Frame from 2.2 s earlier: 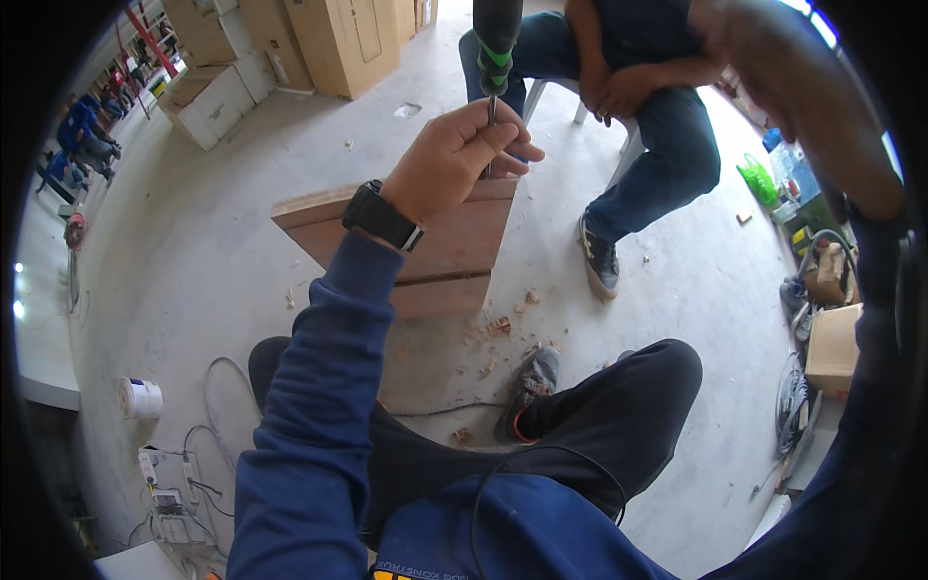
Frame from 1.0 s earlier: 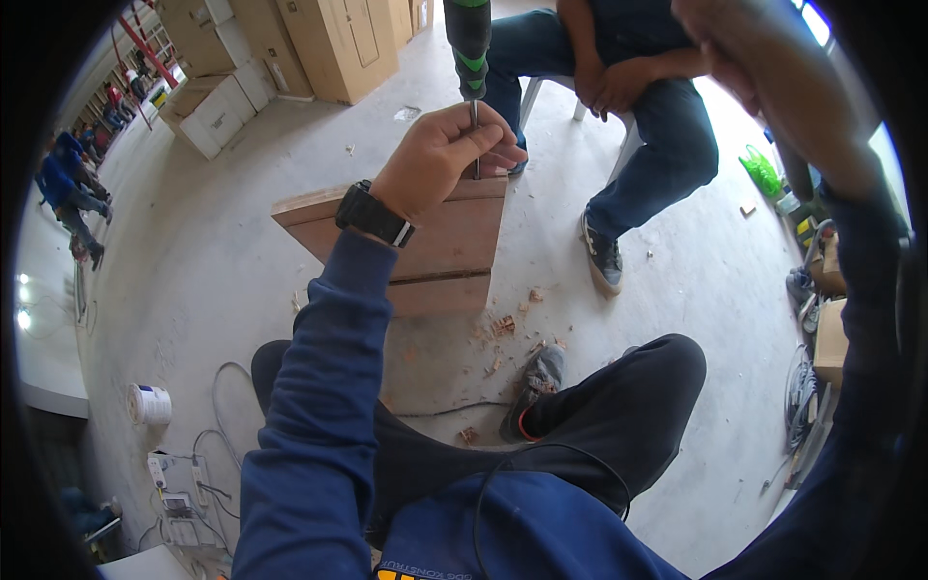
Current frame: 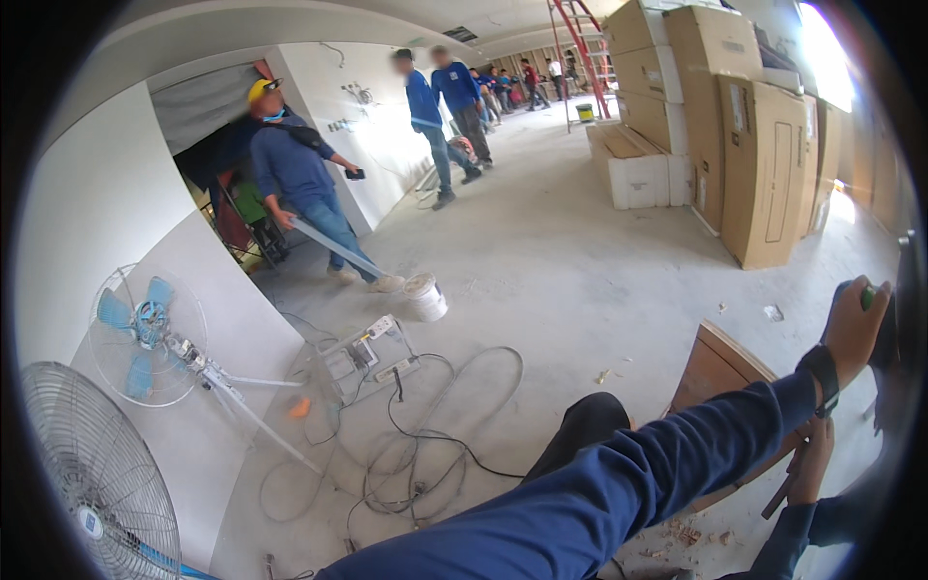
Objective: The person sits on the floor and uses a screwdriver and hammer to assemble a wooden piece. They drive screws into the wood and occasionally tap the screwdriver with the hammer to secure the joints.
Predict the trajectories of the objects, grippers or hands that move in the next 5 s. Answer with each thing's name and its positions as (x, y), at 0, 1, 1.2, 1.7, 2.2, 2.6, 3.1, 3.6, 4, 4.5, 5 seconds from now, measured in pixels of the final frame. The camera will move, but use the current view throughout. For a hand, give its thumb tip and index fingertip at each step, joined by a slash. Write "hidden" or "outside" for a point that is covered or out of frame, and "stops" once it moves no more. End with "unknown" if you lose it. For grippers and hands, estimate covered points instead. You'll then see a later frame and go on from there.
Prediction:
green and black screwdriver: (866, 307) (771, 516) (767, 405) (789, 325) (801, 309) (790, 304) (794, 288) (783, 281) (785, 286) (796, 297) (798, 302)
wooden-handled hammer: (798, 471) (804, 451) (807, 452) (812, 454) (819, 456) (813, 453) (811, 453) (813, 452) (871, 406) (882, 279) (900, 305)
layered wooden panel piece: (732, 399) (732, 439) (729, 444) (729, 442) (738, 439) (730, 437) (732, 438) (732, 434) (728, 427) stops
left hand: (878, 282)/(865, 299) (766, 544)/(759, 524) (766, 339)/(775, 385) (825, 224)/(810, 267) (835, 197)/(823, 248) (829, 194)/(818, 245) (804, 286)/(805, 305) (772, 340)/(772, 348) (773, 343)/(773, 350) (777, 352)/(777, 358) (779, 356)/(775, 359)
right hand: (819, 415)/(810, 418) (801, 422)/(797, 439) (801, 426)/(797, 441) (807, 427)/(803, 447) (815, 428)/(810, 447) (812, 426)/(807, 444) (808, 425)/(803, 444) (810, 424)/(805, 442) (863, 387)/(855, 412) (845, 312)/(856, 281) (884, 256)/(898, 307)

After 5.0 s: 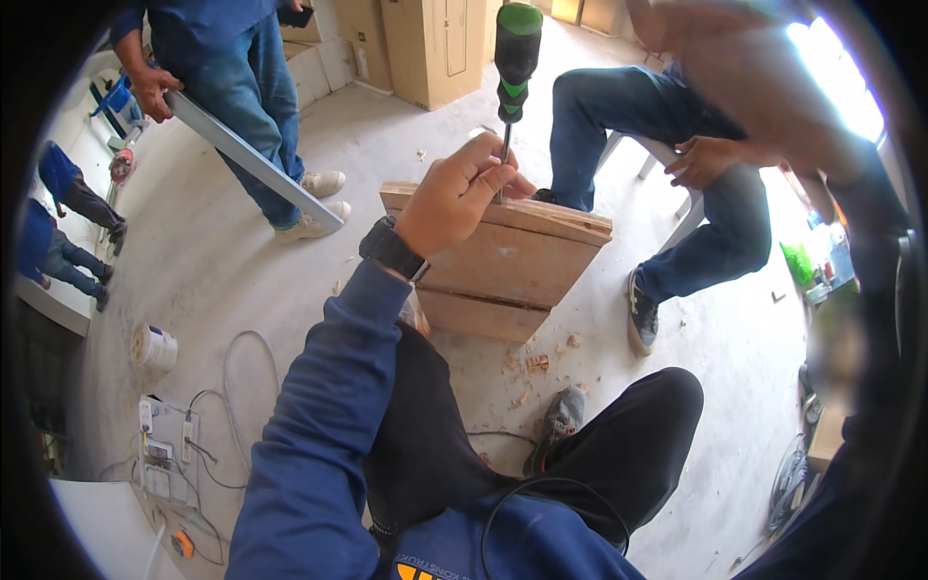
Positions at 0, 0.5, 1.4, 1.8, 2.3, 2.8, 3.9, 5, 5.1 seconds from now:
green and black screwdriver: (510, 101) (510, 106) (506, 109) (510, 119) (502, 75) (490, 147) (413, 73) (380, 82) (383, 79)
wooden-handled hammer: (717, 56) (765, 90) (679, 51) (588, 198) (577, 190) (576, 175) (585, 187) stops
left hand: (511, 168)/(506, 173) (509, 170)/(506, 174) (507, 175)/(503, 178) (518, 175)/(516, 154) (531, 13)/(532, 38) (522, 84)/(521, 115) outside (416, 135)/(431, 146) (415, 134)/(431, 145)
right hand: (665, 1)/(702, 62) outside/(676, 23) (653, 94)/(671, 115) (570, 199)/(588, 203) (545, 198)/(571, 199) (542, 180)/(571, 179) (554, 191)/(584, 194) stops

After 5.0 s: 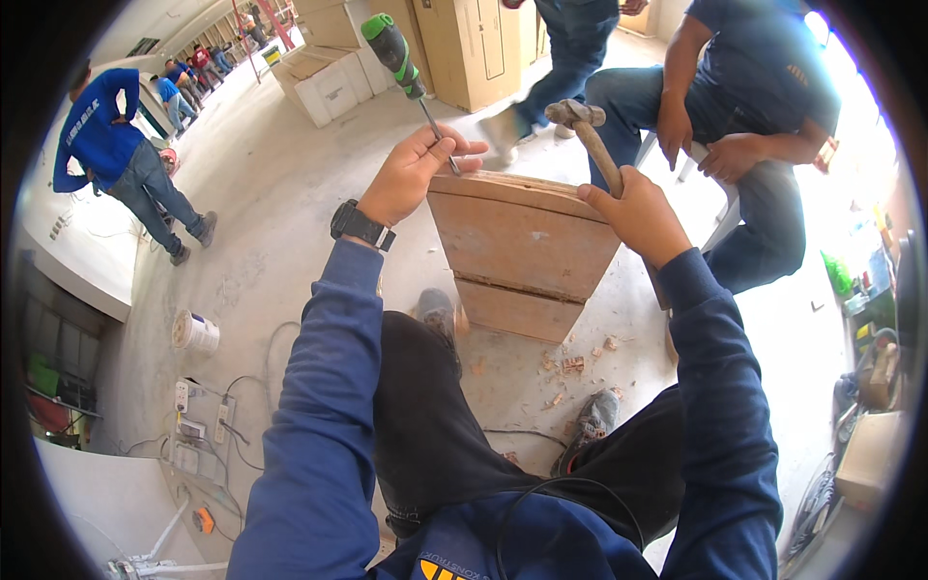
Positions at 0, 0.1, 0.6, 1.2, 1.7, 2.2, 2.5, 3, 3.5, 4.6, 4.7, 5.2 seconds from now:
green and black screwdriver: (413, 87) (417, 85) (436, 82) (447, 82) (454, 87) (451, 88) (455, 91) (455, 92) (454, 96) (434, 128) (422, 96) (458, 91)
wooden-handled hammer: (616, 184) (616, 185) (615, 185) (670, 26) outside outside outside (642, 44) (611, 86) (606, 187) stops
left hand: (450, 137)/(465, 147) (449, 136)/(465, 146) (459, 143)/(472, 152) (465, 146)/(473, 156) (467, 149)/(475, 160) (467, 152)/(476, 161) (468, 155)/(476, 163) (468, 156)/(476, 164) (470, 159)/(476, 167) (416, 62)/(429, 74) outside/(405, 20) outside/(454, 21)
right hand: (581, 192)/(615, 199) (580, 191)/(616, 200) (582, 193)/(618, 200) outside outside outside outside outside (591, 109)/(631, 117) (575, 196)/(606, 201) stops

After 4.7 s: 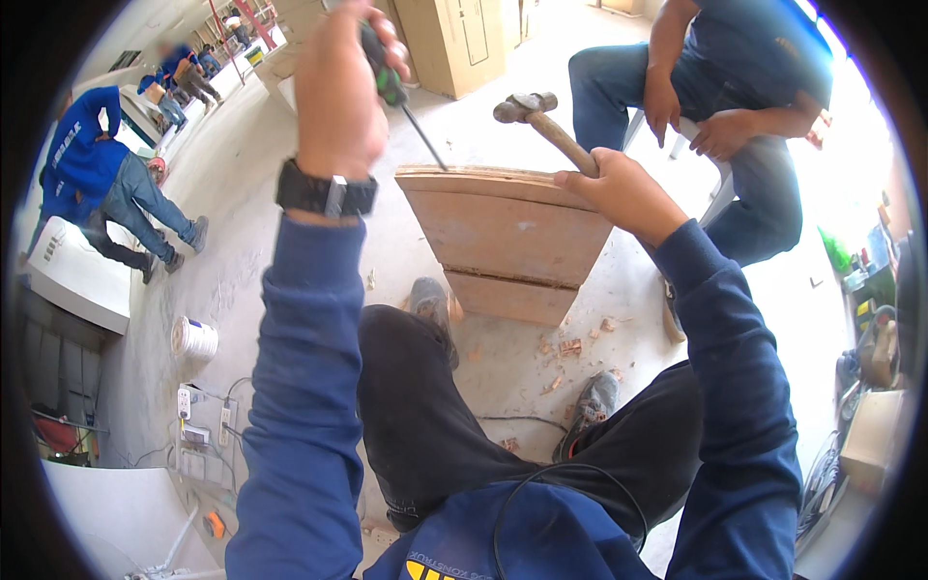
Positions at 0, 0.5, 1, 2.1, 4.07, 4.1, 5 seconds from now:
green and black screwdriver: (390, 87) (427, 79) (440, 84) (467, 86) (381, 132) (395, 110) (460, 110)
wooden-handled hammer: (592, 168) (591, 168) (590, 168) (626, 78) (598, 168) stops
left hand: outside/(367, 12) outside/(417, 9) outside/(433, 9) (489, 145)/(494, 163) (456, 177)/(477, 163) (458, 147)/(481, 136) (496, 142)/(514, 133)
right hand: (558, 179)/(592, 181) (558, 179)/(594, 182) (557, 176)/(591, 183) (595, 84)/(623, 103) (566, 180)/(597, 179) stops

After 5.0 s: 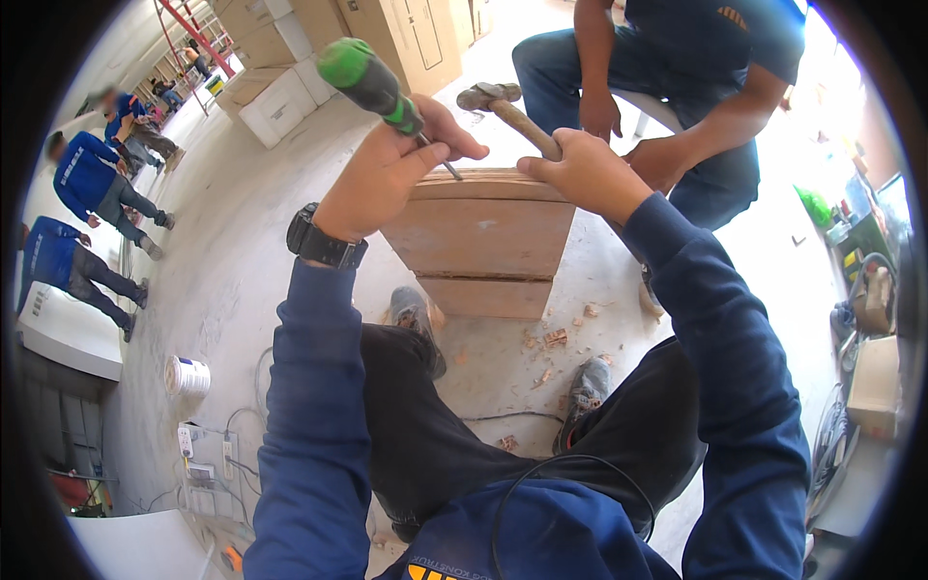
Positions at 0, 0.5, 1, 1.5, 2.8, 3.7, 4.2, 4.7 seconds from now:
green and black screwdriver: (403, 116) (408, 102) (425, 104) (439, 108) (431, 121) (411, 177) (420, 70) (441, 74)
wooden-handled hammer: (554, 151) (572, 93) (582, 13) hidden (557, 148) (553, 148) (562, 149) (566, 154)
left hand: (442, 142)/(460, 130) (449, 148)/(461, 154) (459, 153)/(466, 160) (467, 159)/(468, 165) (454, 144)/(453, 124) (451, 172)/(446, 160) (435, 59)/(432, 46) (461, 55)/(464, 39)
right hand: (522, 166)/(557, 161) (534, 104)/(570, 117) (522, 25)/(596, 25) (504, 42)/(580, 26) (529, 170)/(556, 166) (524, 164)/(550, 159) (529, 165)/(560, 162) (530, 168)/(562, 168)

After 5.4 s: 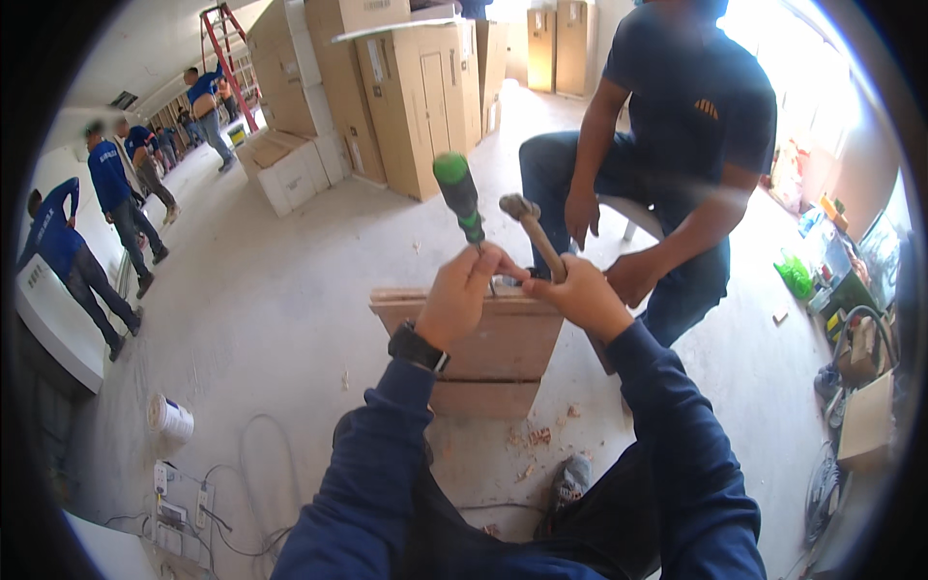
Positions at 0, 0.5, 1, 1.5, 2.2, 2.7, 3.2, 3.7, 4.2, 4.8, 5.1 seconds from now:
green and black screwdriver: (470, 223) (497, 227) (509, 231) (497, 230) (485, 278) (494, 319) (532, 405) (458, 221) (504, 195) (500, 218) (528, 227)
wooden-handled hammer: (558, 273) (652, 102) (622, 196) (565, 270) (565, 276) stops
left hand: (492, 248)/(505, 262) (511, 258)/(517, 271) (519, 269)/(519, 273) (506, 256)/(517, 261) (506, 303)/(506, 296) (503, 324)/(511, 314) (513, 369)/(526, 361) (479, 242)/(488, 235) (513, 224)/(516, 193) (516, 247)/(519, 239) (531, 273)/(533, 269)
right hand: (530, 283)/(552, 283) (609, 138)/(635, 151) (613, 207)/(646, 212) (528, 283)/(556, 279) (528, 285)/(558, 282) (530, 286)/(561, 286) (531, 283)/(560, 287) (529, 282)/(556, 290) (530, 282)/(555, 289) (528, 277)/(557, 285) (540, 270)/(564, 281)

